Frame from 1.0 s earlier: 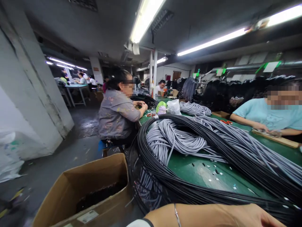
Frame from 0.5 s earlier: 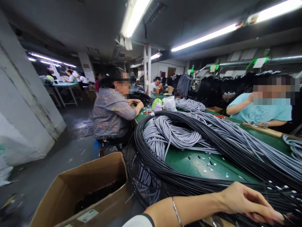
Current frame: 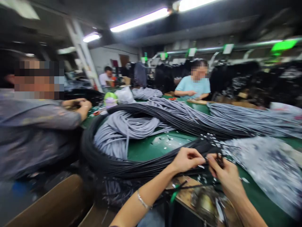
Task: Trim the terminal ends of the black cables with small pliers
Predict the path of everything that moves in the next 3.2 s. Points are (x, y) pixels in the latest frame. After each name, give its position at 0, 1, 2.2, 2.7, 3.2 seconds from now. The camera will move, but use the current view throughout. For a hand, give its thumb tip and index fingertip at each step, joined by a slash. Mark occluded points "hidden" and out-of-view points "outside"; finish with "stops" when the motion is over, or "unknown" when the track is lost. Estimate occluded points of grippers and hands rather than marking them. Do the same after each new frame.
small dark snipping pliers: hidden (232, 168) (234, 176) (225, 175) (233, 167)
black cables with white ends: (202, 163) (202, 164) (202, 162) (201, 161) (195, 155)
left hand: (208, 163)/(205, 162) (202, 163)/(199, 166) (201, 164)/(201, 166) (204, 161)/(202, 166) (200, 155)/(198, 161)

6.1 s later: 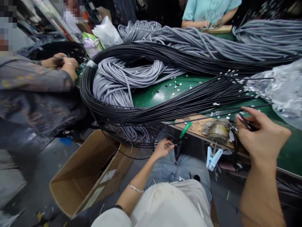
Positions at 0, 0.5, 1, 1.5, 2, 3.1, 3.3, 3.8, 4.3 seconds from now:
small dark snipping pliers: (247, 122) (228, 183) (217, 197) (221, 163) (227, 157) (213, 183) (206, 180) (204, 176) (204, 177)
black cables with white ends: (172, 145) (168, 162) (196, 184) (194, 168) (197, 163) (195, 170) (194, 172) (192, 172) (191, 171)
left hand: (174, 147)/(172, 147) (174, 163)/(171, 166) (200, 186)/(190, 186) (203, 175)/(196, 174) (207, 170)/(200, 169) (199, 171)/(196, 175) (198, 172)/(197, 176) (195, 175)/(194, 177) (194, 174)/(194, 175)
right hand: (238, 119)/(245, 108) (215, 175)/(216, 161) (203, 187)/(199, 186) (219, 153)/(205, 155) (221, 148)/(204, 152) (207, 185)/(208, 173) (205, 184)/(207, 174) (203, 180)/(204, 170) (204, 179)/(202, 171)

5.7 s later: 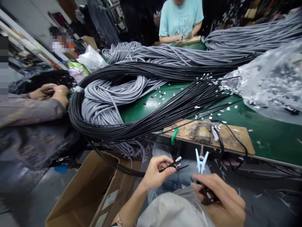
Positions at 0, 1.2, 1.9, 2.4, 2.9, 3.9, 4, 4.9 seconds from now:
small dark snipping pliers: (206, 190) (220, 179) (215, 188) (219, 188) (210, 190) (193, 189) stops
black cables with white ends: (172, 165) (181, 186) (188, 182) (182, 181) (178, 184) (176, 182) (176, 182) (175, 179)
left hand: (177, 169)/(176, 168) (193, 195)/(187, 195) (193, 187)/(190, 189) (188, 185)/(186, 186) (181, 185)/(180, 186) (184, 183)/(182, 184) stops
right hand: (196, 187)/(195, 180) (207, 179)/(205, 185) (199, 181)/(199, 186) (203, 180)/(203, 183) (204, 190)/(205, 176) (192, 193)/(194, 181) (191, 193)/(193, 182) (190, 194)/(196, 185)

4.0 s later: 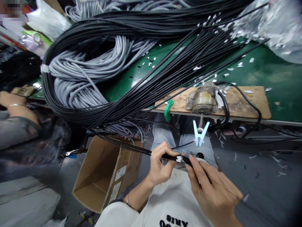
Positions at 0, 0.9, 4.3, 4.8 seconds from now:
left hand: (180, 158)/(178, 159) (181, 158)/(177, 158) (180, 162)/(178, 168) (183, 162)/(182, 167)

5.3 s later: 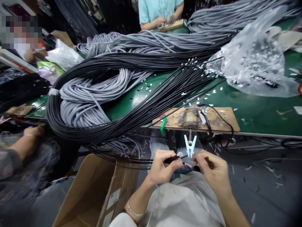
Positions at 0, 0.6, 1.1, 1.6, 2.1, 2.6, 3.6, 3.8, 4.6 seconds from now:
small dark snipping pliers: hidden (198, 143) (198, 140) (207, 164) (206, 167) (209, 171) (205, 186) (203, 182) (198, 192)
black cables with white ends: (173, 159) (176, 157) (177, 158) (177, 168) (177, 167) (174, 166) (171, 166) (172, 170) (180, 172)
left hand: (185, 164)/(181, 170) (188, 159)/(182, 169) (188, 159)/(182, 169) (186, 169)/(183, 176) (188, 172)/(184, 174) (185, 171)/(181, 172) (179, 168)/(179, 169) (180, 172)/(182, 175) (175, 164)/(180, 166)

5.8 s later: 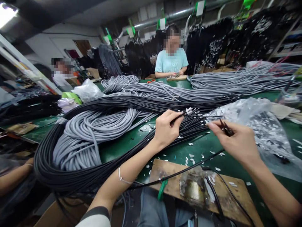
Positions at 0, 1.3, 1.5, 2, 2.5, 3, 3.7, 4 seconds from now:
small dark snipping pliers: (226, 129) (224, 137) (226, 139) (222, 137) (224, 134) (226, 146) (223, 146) (218, 147)
black cables with white ends: (181, 115) (191, 132) (192, 133) (195, 144) (189, 133) (194, 136) (190, 135) (192, 135)
left hand: (183, 116)/(185, 114) (197, 134)/(194, 137) (197, 135)/(193, 138) (197, 145)/(197, 146) (199, 133)/(193, 142) (200, 133)/(194, 145) (195, 135)/(190, 142) (198, 133)/(190, 144)
right hand: (210, 127)/(209, 129) (204, 133)/(200, 133) (205, 134)/(202, 133) (201, 140)/(204, 145) (206, 129)/(207, 141) (206, 138)/(201, 133) (206, 138)/(203, 136) (199, 141)/(197, 136)

